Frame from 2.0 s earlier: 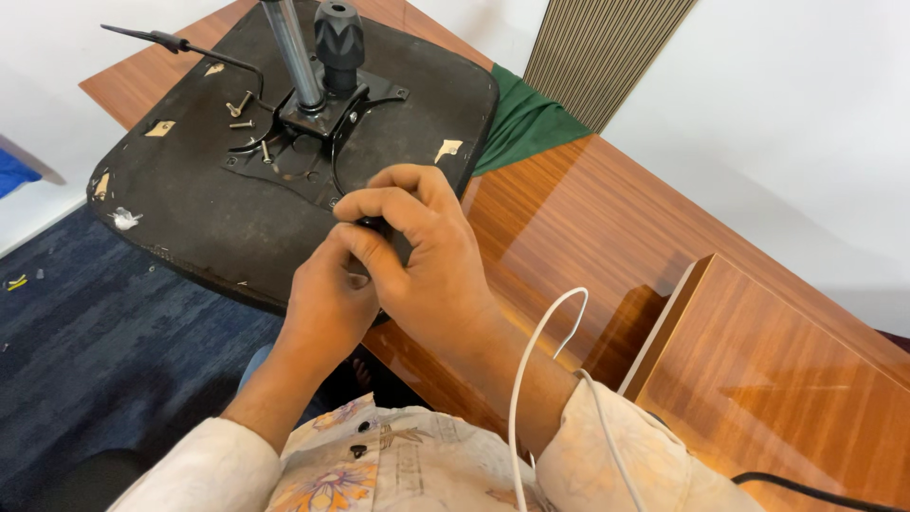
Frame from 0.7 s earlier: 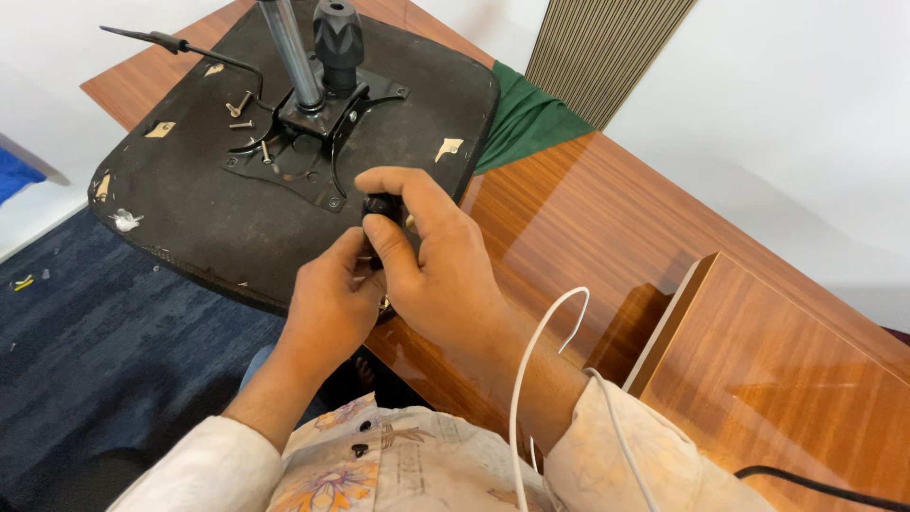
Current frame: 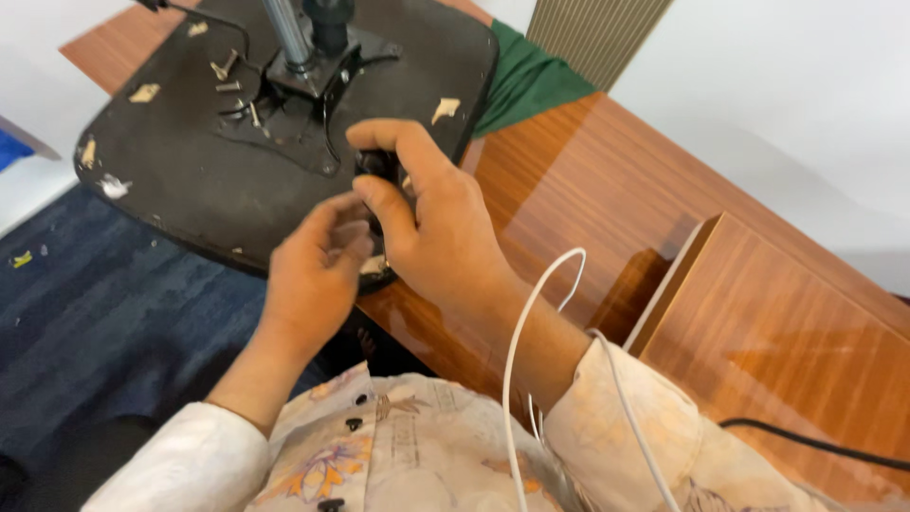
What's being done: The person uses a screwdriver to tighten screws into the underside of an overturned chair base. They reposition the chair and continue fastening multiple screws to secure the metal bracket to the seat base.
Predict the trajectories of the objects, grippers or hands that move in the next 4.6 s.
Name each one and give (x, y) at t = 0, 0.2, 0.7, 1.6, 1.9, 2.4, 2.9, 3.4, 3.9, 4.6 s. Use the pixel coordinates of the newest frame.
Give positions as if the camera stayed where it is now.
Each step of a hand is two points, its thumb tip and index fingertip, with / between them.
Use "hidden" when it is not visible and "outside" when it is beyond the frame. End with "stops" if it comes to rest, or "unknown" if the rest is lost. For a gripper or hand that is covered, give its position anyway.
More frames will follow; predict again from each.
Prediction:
black-handled screwdriver: (377, 185) (381, 174) (385, 186) (398, 194) (384, 192) (379, 204) (411, 203) (466, 204) (463, 214) (455, 228)
silver screw: hidden hidden (391, 274) (396, 277) hidden hidden hidden hidden (309, 176) (304, 220)
left hand: (365, 237)/(362, 196) (338, 228)/(335, 192) (323, 256)/(316, 224) (388, 239)/(379, 187) (398, 234)/(379, 205) (391, 231)/(384, 215) (380, 266)/(369, 234) (381, 263)/(372, 257) (294, 171)/(289, 167) (292, 231)/(286, 219)
right hand: (366, 182)/(359, 135) (370, 182)/(365, 132) (366, 160)/(367, 126) (387, 178)/(384, 134) (355, 198)/(348, 167) (348, 197)/(329, 180) (390, 186)/(407, 167) (516, 158)/(501, 173) (514, 170)/(500, 188) (494, 184)/(491, 199)

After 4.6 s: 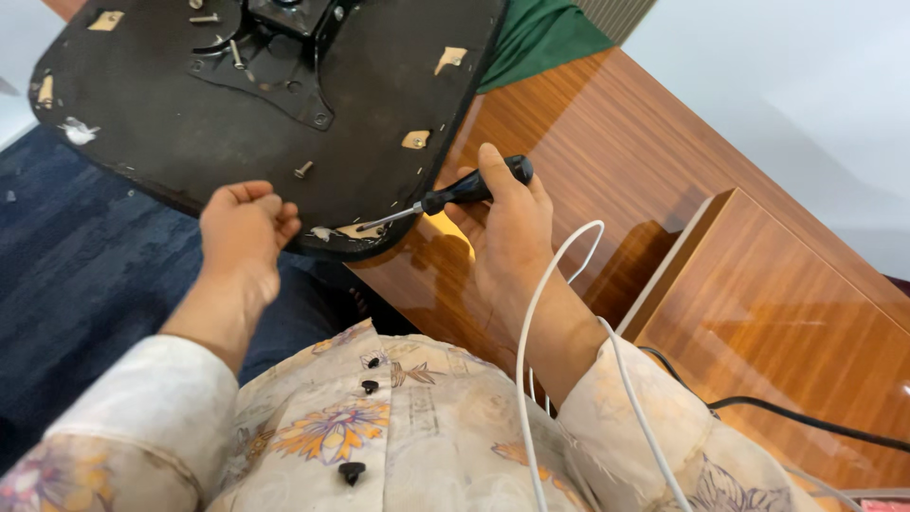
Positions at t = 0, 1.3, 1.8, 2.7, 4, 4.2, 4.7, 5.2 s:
black-handled screwdriver: (449, 196) (527, 141) (476, 202) (391, 165) (477, 190) (481, 186) (482, 194) (497, 225)
black office chair seat with metal bracket and column: (270, 57) (256, 52) (228, 40) (167, 40) (198, 29) (199, 16) (220, 28) (258, 69)
left hand: (276, 196)/(269, 183) (241, 239)/(255, 252) (205, 228)/(220, 241) (88, 208)/(98, 221) (20, 167)/(11, 170) (32, 176)/(44, 171) (67, 196)/(69, 174) (89, 237)/(101, 218)
right hand: (492, 149)/(489, 165) (511, 107)/(527, 112) (408, 214)/(363, 168) (398, 192)/(379, 128) (441, 111)/(466, 120) (456, 104)/(462, 124) (468, 121)/(473, 132) (484, 160)/(491, 168)

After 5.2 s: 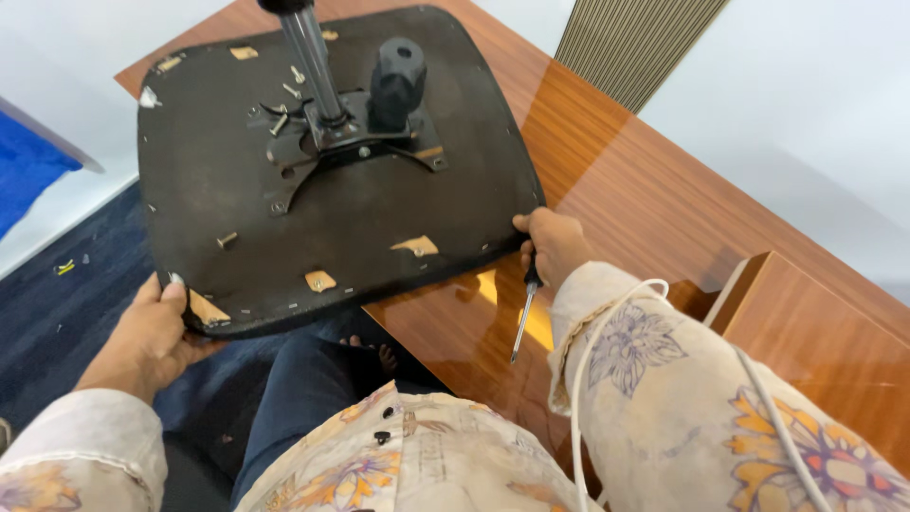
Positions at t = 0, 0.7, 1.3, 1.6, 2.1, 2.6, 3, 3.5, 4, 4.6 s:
black-handled screwdriver: (532, 279) (535, 315) (539, 319) (536, 314) (517, 220) (439, 214) (384, 188) (393, 194) (332, 210) (284, 227)
black office chair seat with metal bracket and column: (338, 154) (345, 175) (343, 175) (341, 171) (382, 191) (347, 174) (341, 159) stops
left hand: (179, 282)/(188, 266) (244, 267)/(202, 242) (257, 206)/(243, 186) (232, 140)/(186, 113) (102, 67)/(145, 12) (34, 83)/(88, 94) (307, 258)/(308, 242) (325, 290)/(316, 268) (314, 282)/(306, 270) (312, 288)/(298, 290)
right hand: (520, 219)/(526, 226) (521, 249)/(527, 258) (520, 247)/(527, 261) (517, 243)/(522, 255) (503, 233)/(537, 214) (417, 203)/(439, 186) (346, 178)/(372, 152) (358, 188)/(381, 158) (293, 214)/(319, 187) (252, 243)/(252, 196)

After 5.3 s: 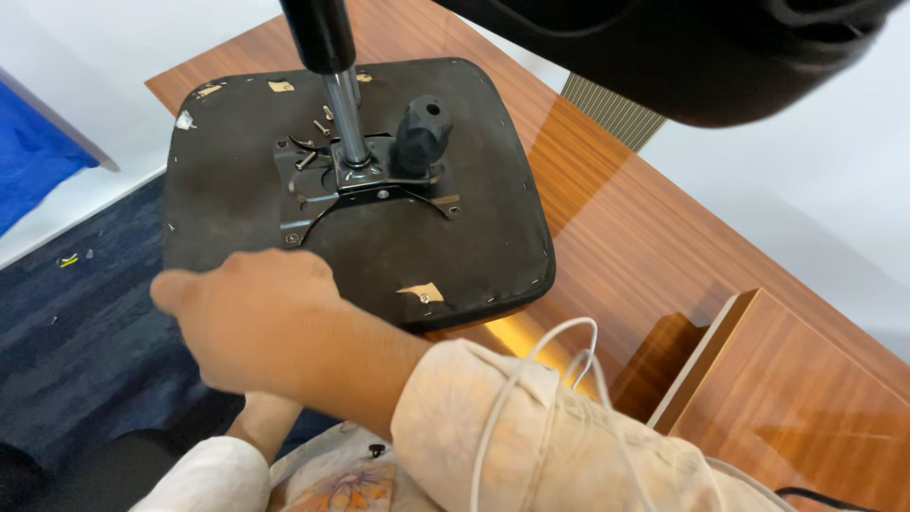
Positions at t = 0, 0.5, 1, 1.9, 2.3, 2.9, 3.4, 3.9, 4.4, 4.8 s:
left hand: (317, 304)/(302, 311) (323, 307)/(309, 318) (333, 313)/(314, 308) (338, 305)/(321, 303) (337, 305)/(312, 300) (303, 290)/(304, 266) (315, 266)/(296, 251) (312, 267)/(299, 244) (317, 266)/(299, 249) (311, 264)/(299, 255)
right hand: (217, 346)/(196, 319) (238, 283)/(260, 253) (265, 278)/(278, 259) (291, 295)/(282, 271) (256, 282)/(285, 253) (264, 284)/(275, 253) (269, 259)/(301, 235) (297, 279)/(286, 247) (270, 277)/(271, 249) (275, 264)/(274, 232)

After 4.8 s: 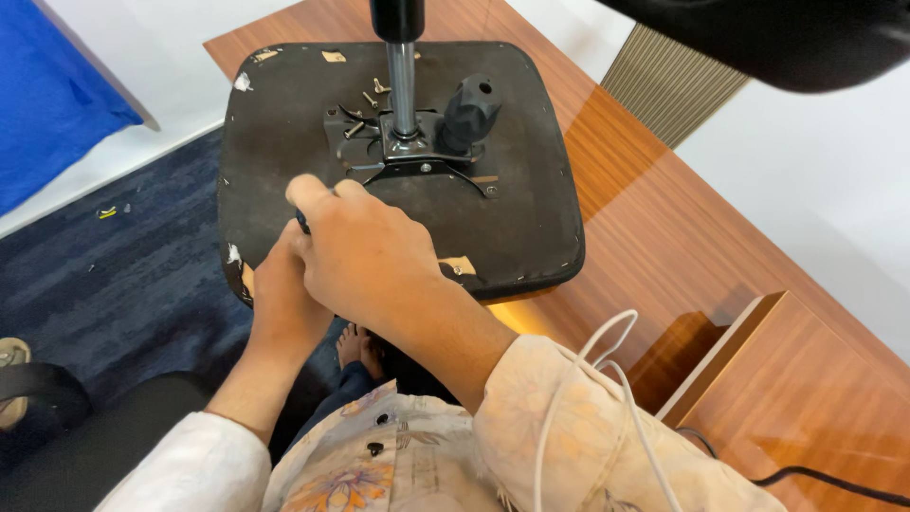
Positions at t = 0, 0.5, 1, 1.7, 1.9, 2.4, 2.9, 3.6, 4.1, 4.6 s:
black-handled screwdriver: (303, 223) (307, 227) (308, 226) (311, 228) (312, 231) (310, 223) hidden hidden hidden (328, 220)
left hand: (341, 247)/(328, 238) (349, 252)/(334, 244) (339, 253)/(319, 236) (353, 257)/(340, 236) (356, 253)/(340, 242) (345, 250)/(330, 244) (350, 253)/(330, 228) (353, 255)/(325, 241) (344, 253)/(334, 232) (351, 263)/(348, 248)
right hand: (310, 245)/(311, 212) (285, 241)/(311, 219) (303, 242)/(314, 210) (305, 240)/(312, 221) (303, 242)/(305, 212) (311, 238)/(298, 202) (315, 255)/(291, 222) (299, 235)/(314, 211) (308, 237)/(314, 217) (310, 236)/(324, 204)

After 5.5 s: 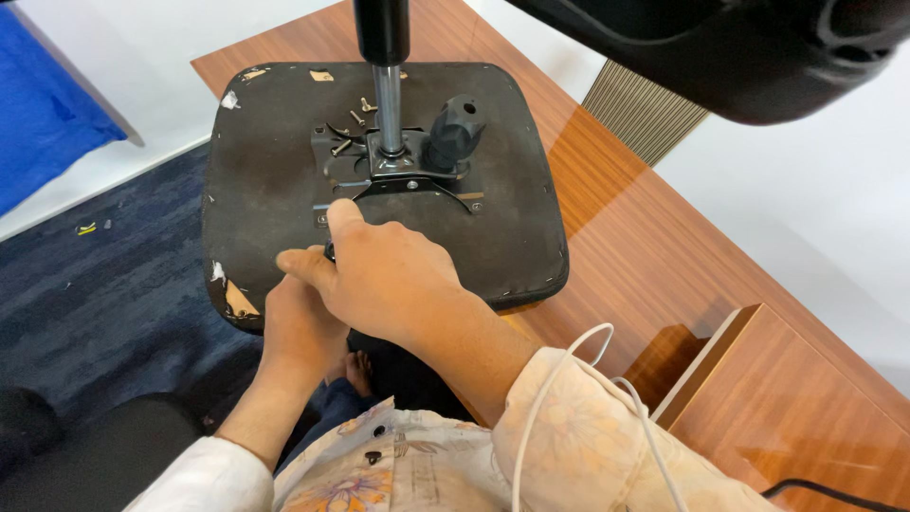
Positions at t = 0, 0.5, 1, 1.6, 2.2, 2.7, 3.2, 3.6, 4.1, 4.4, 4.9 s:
black-handled screwdriver: (330, 252) (334, 238) (338, 224) (331, 256) (323, 264) (323, 250) (307, 254) (305, 262) (297, 275) (292, 259) hidden
left hand: (353, 280)/(342, 268) (346, 272)/(326, 257) (350, 271)/(335, 251) (347, 277)/(342, 258) (358, 290)/(334, 255) (344, 284)/(340, 275) (335, 279)/(326, 256) (339, 286)/(318, 276) (341, 297)/(328, 283) (340, 286)/(329, 262) (345, 283)/(331, 272)
right hand: (299, 263)/(349, 246) (305, 260)/(336, 253) (314, 280)/(308, 259) (326, 270)/(322, 259) (324, 280)/(312, 275) (303, 255)/(315, 224) (305, 271)/(296, 246) (279, 281)/(318, 249) (295, 305)/(313, 272) (303, 282)/(277, 236) (298, 282)/(296, 265)

